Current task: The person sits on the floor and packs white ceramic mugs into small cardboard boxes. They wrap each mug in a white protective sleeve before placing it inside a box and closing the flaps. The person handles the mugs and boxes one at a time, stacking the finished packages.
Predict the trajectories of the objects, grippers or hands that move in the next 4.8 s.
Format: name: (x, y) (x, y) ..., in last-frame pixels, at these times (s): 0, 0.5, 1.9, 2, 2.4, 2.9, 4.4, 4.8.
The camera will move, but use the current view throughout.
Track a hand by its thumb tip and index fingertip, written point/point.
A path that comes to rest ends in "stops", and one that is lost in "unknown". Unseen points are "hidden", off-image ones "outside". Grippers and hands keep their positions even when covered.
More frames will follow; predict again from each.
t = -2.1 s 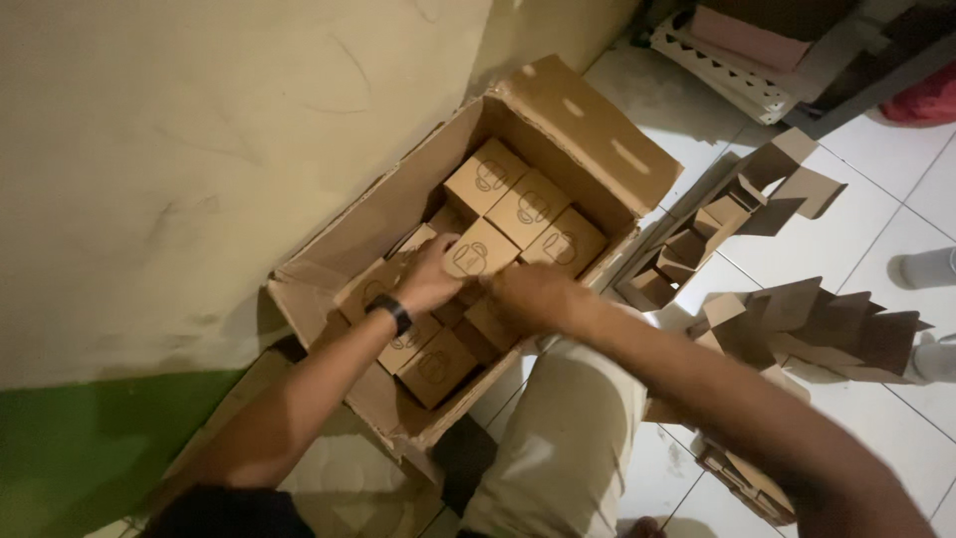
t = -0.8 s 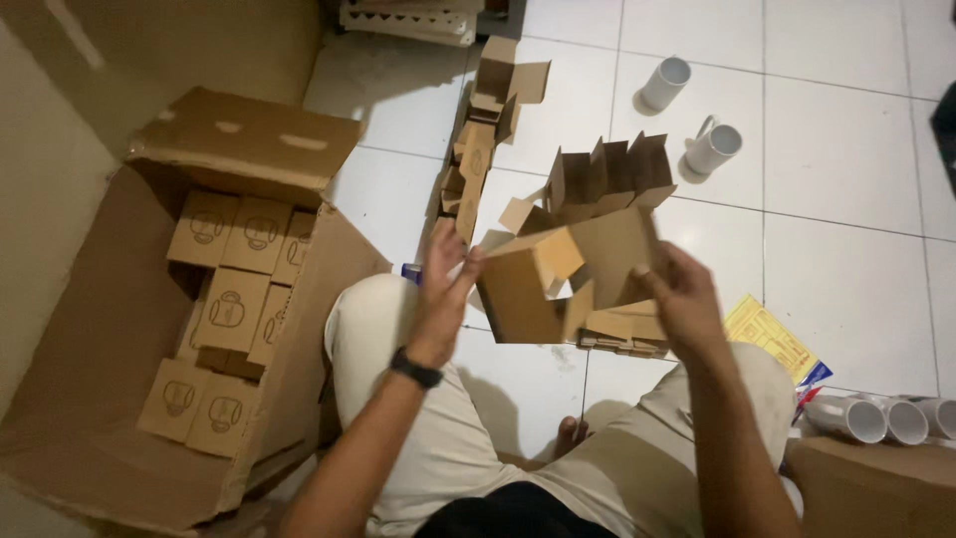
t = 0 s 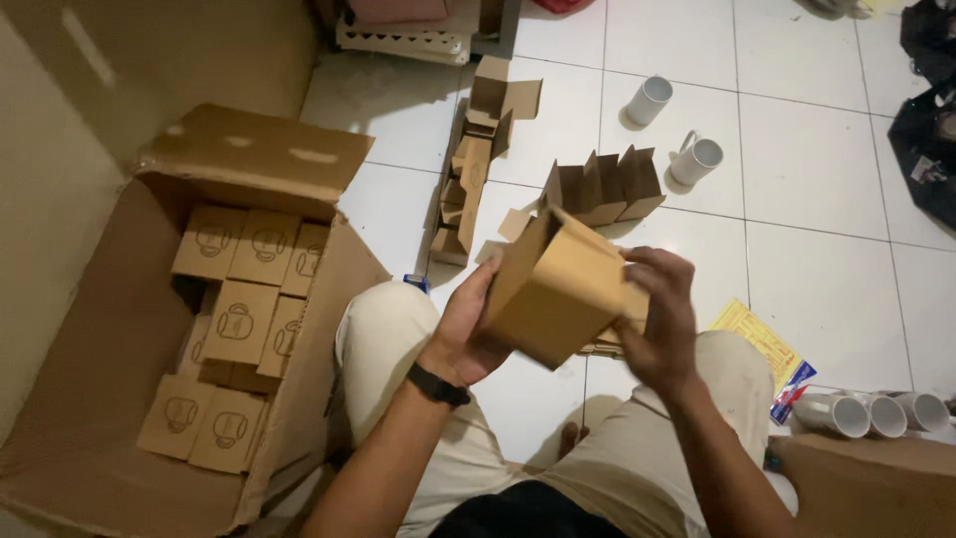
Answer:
small cardboard mug box with flaps: (556, 288) (553, 263) (561, 365) (546, 372) (546, 374) (528, 380) stops
white ceramic mug with printed picture: (696, 161) (696, 161) (689, 172) (686, 180) (695, 191) (680, 203) (517, 253) (508, 243)
white paper mug sleeve: hidden hidden hidden hidden hidden (697, 200) (507, 273) (496, 261)
left hand: (504, 260)/(539, 260) (477, 253)/(505, 275) (539, 349)/(547, 350) (526, 343)/(537, 346) (512, 341)/(519, 343) (620, 229)/(632, 218) (516, 248)/(511, 250) (514, 249)/(512, 255)
right hand: (608, 313)/(618, 281) (611, 288)/(605, 284) (688, 138)/(704, 150) (681, 147)/(699, 146) (698, 165)/(694, 170) (712, 187)/(708, 175) (531, 256)/(523, 256) (520, 264)/(522, 264)

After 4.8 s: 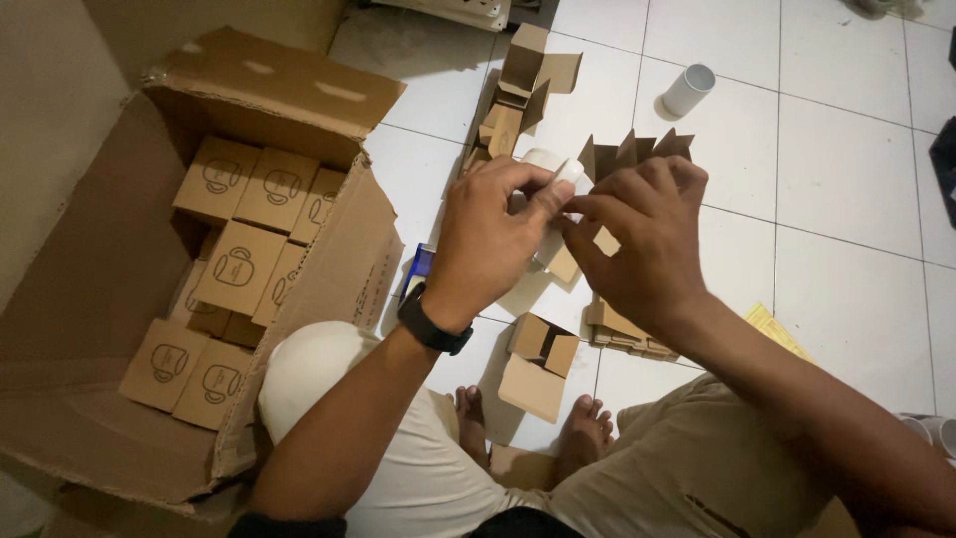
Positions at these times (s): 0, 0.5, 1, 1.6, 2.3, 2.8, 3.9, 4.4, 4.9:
white ceramic mug with printed picture: (547, 202) (531, 181) (525, 178) (537, 177) (539, 196) (538, 192) (601, 241) (584, 250) (546, 237)
white paper mug sleeve: (544, 209) (524, 155) (532, 179) (546, 186) (540, 202) (535, 198) (675, 83) (617, 205) (576, 248)
left hand: (572, 191)/(564, 202) (562, 186)/(553, 191) (542, 175)/(537, 180) (540, 163)/(539, 176) (549, 187)/(541, 194) (534, 173)/(530, 183) (613, 288)/(616, 276) (579, 243)/(575, 239) (546, 215)/(527, 214)
right hand: (567, 218)/(571, 217) (556, 211)/(555, 213) (538, 207)/(539, 215) (525, 245)/(537, 206) (540, 222)/(542, 215) (549, 219)/(546, 216) (734, 130)/(682, 143) (653, 245)/(644, 217) (572, 269)/(545, 264)

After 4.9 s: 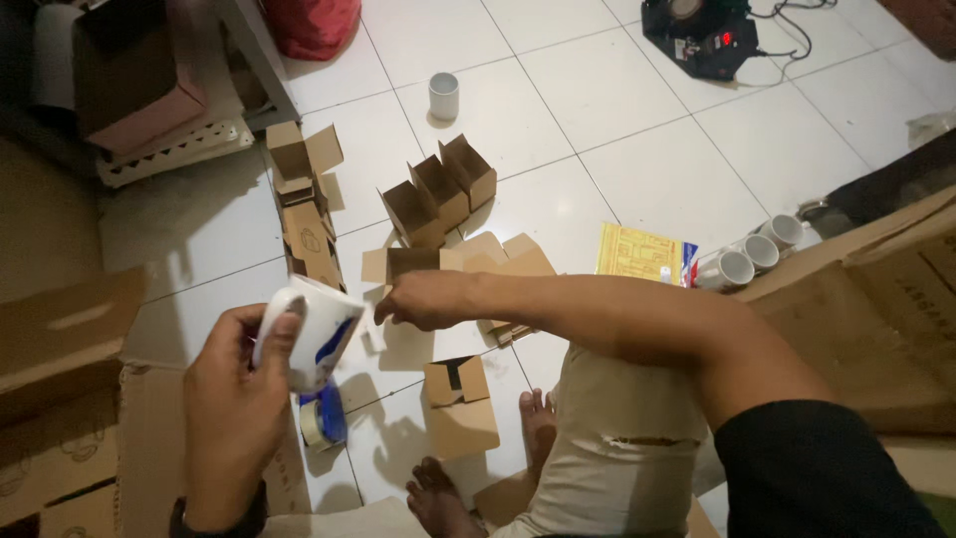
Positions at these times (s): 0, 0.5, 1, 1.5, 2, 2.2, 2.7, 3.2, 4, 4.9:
small cardboard mug box with flaps: (460, 403) (460, 403) (460, 403) (460, 403) (460, 403) (460, 403) (460, 403) (460, 403) (490, 433) (492, 408)
white ceramic mug with printed picture: (314, 335) (369, 340) (358, 325) (344, 334) (350, 379) (388, 391) (450, 321) (462, 283) (460, 287) (470, 285)
white paper mug sleeve: (381, 318) (357, 391) stops
left hand: (293, 322)/(288, 326) (343, 352)/(345, 323) (329, 328)/(333, 304) (270, 319)/(275, 301) (344, 329)/(346, 306) (386, 329)/(388, 330) (404, 309)/(409, 308) (424, 323)/(401, 303) (482, 395)/(481, 394) (468, 370)/(465, 353)
right hand: (402, 319)/(379, 329) (360, 344)/(341, 317) (362, 318)/(344, 306) (360, 232)/(349, 220) (379, 269)/(346, 267) (385, 318)/(352, 328) (423, 303)/(409, 282) (448, 267)/(438, 253) (450, 280)/(436, 268) (457, 280)/(445, 267)

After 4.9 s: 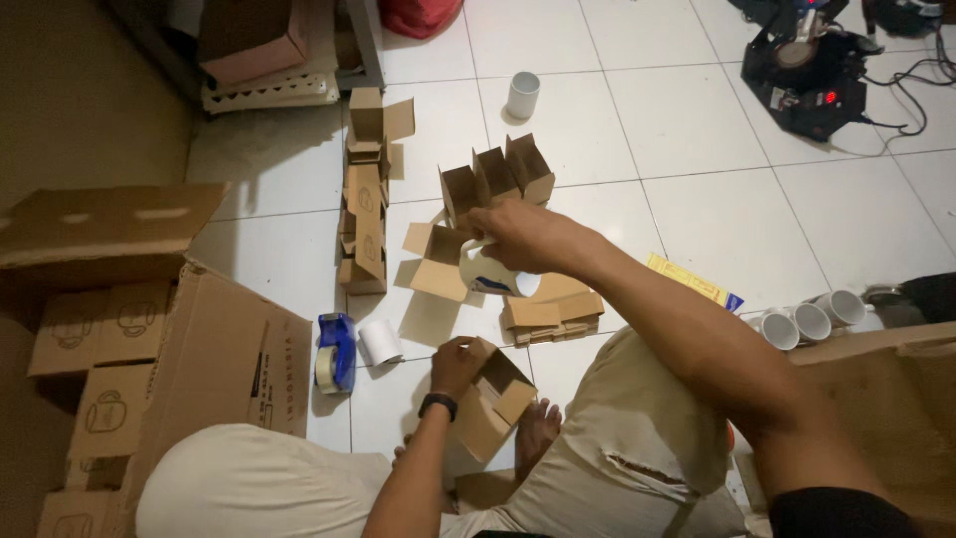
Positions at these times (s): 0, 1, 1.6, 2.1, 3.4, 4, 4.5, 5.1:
small cardboard mug box with flaps: (490, 398) (460, 395) (497, 337) (469, 343) (458, 362) (457, 362) (444, 345) (440, 338)
white ceramic mug with printed picture: (497, 269) (491, 275) (501, 276) (494, 309) (486, 360) (487, 359) (489, 317) (470, 211)
left hand: (477, 355)/(478, 339) (518, 383)/(509, 377) (524, 395)/(524, 381) (475, 372)/(476, 367) (451, 382)/(447, 385) (453, 390)/(450, 390) (440, 379)/(433, 374) (439, 373)/(434, 373)
right hand: (487, 261)/(479, 247) (489, 259)/(484, 247) (497, 252)/(494, 241) (483, 283)/(483, 276) (468, 331)/(482, 326) (475, 328)/(486, 323) (514, 297)/(516, 304) (488, 266)/(492, 249)

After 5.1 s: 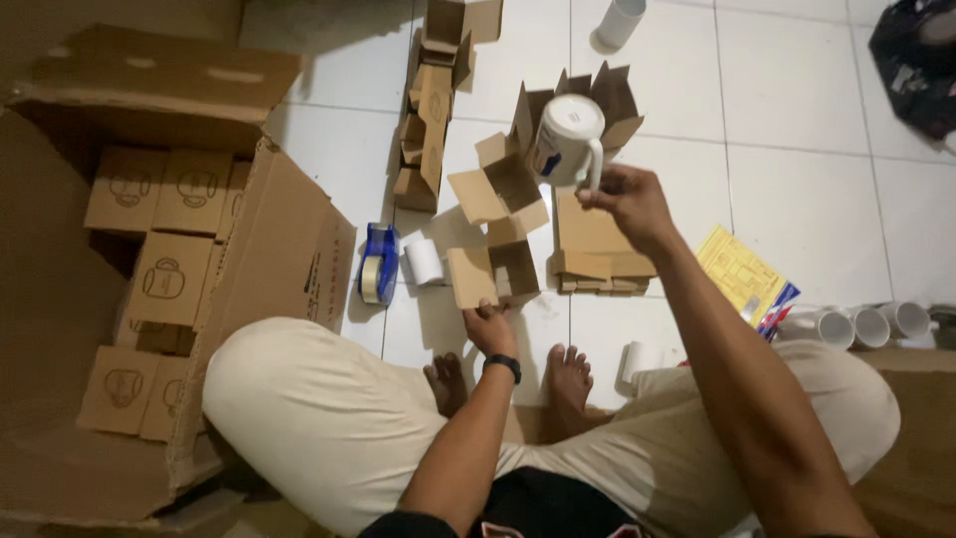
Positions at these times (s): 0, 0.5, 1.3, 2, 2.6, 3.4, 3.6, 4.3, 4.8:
small cardboard mug box with flaps: (505, 272) (503, 275) (512, 295) (509, 293) (511, 295) (504, 287) (505, 289) (516, 293) (511, 286)
white ceramic mug with printed picture: (568, 140) (541, 167) (530, 301) (528, 296) (526, 294) hidden hidden hidden hidden
left hand: (483, 306)/(477, 305) (482, 310)/(471, 302) (489, 321)/(485, 317) (492, 324)/(482, 318) (487, 319)/(483, 316) (503, 306)/(481, 303) (505, 304)/(483, 295) (531, 328)/(510, 305) (530, 313)/(513, 288)
right hand: (573, 206)/(579, 188) (566, 208)/(566, 185) (531, 284)/(536, 275) (527, 263)/(546, 261) (531, 269)/(542, 251) (524, 303)/(520, 274) (526, 289)/(515, 270) (533, 284)/(535, 278) (525, 278)/(532, 269)

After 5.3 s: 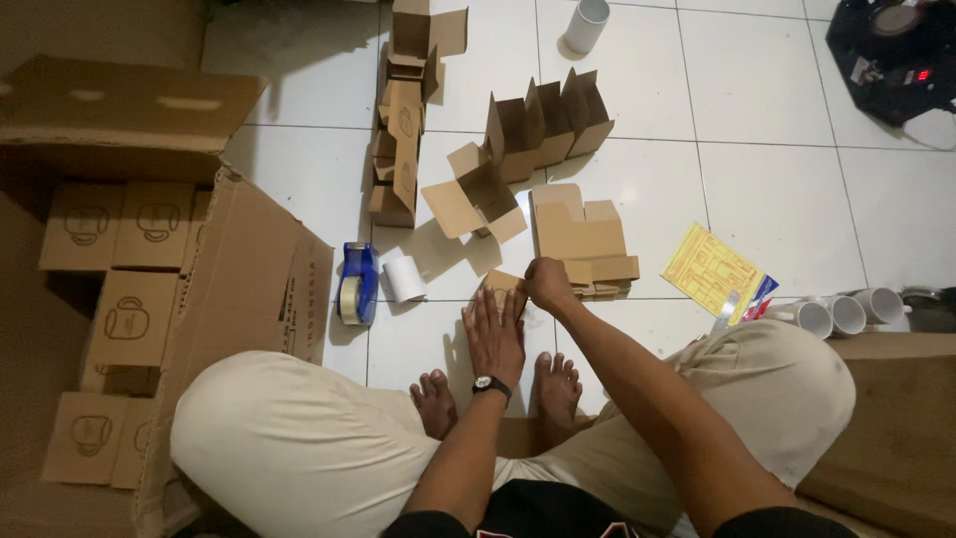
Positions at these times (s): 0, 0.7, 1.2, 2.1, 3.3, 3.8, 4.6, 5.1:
small cardboard mug box with flaps: (502, 296) (494, 304) (493, 305) (499, 317) (502, 328) (504, 328) (502, 324) (483, 275)
left hand: (524, 326)/(511, 295) (526, 335)/(517, 297) (481, 361)/(462, 337) (499, 322)/(492, 292) (495, 304)/(497, 300) (498, 304)/(497, 300) (500, 298)/(493, 301) (487, 276)/(464, 266)
right hand: (516, 291)/(521, 284) (516, 291)/(514, 282) (506, 284)/(503, 279) (501, 309)/(503, 310) (500, 312)/(495, 309) (504, 315)/(511, 314) (512, 331)/(505, 314) (507, 331)/(494, 282)

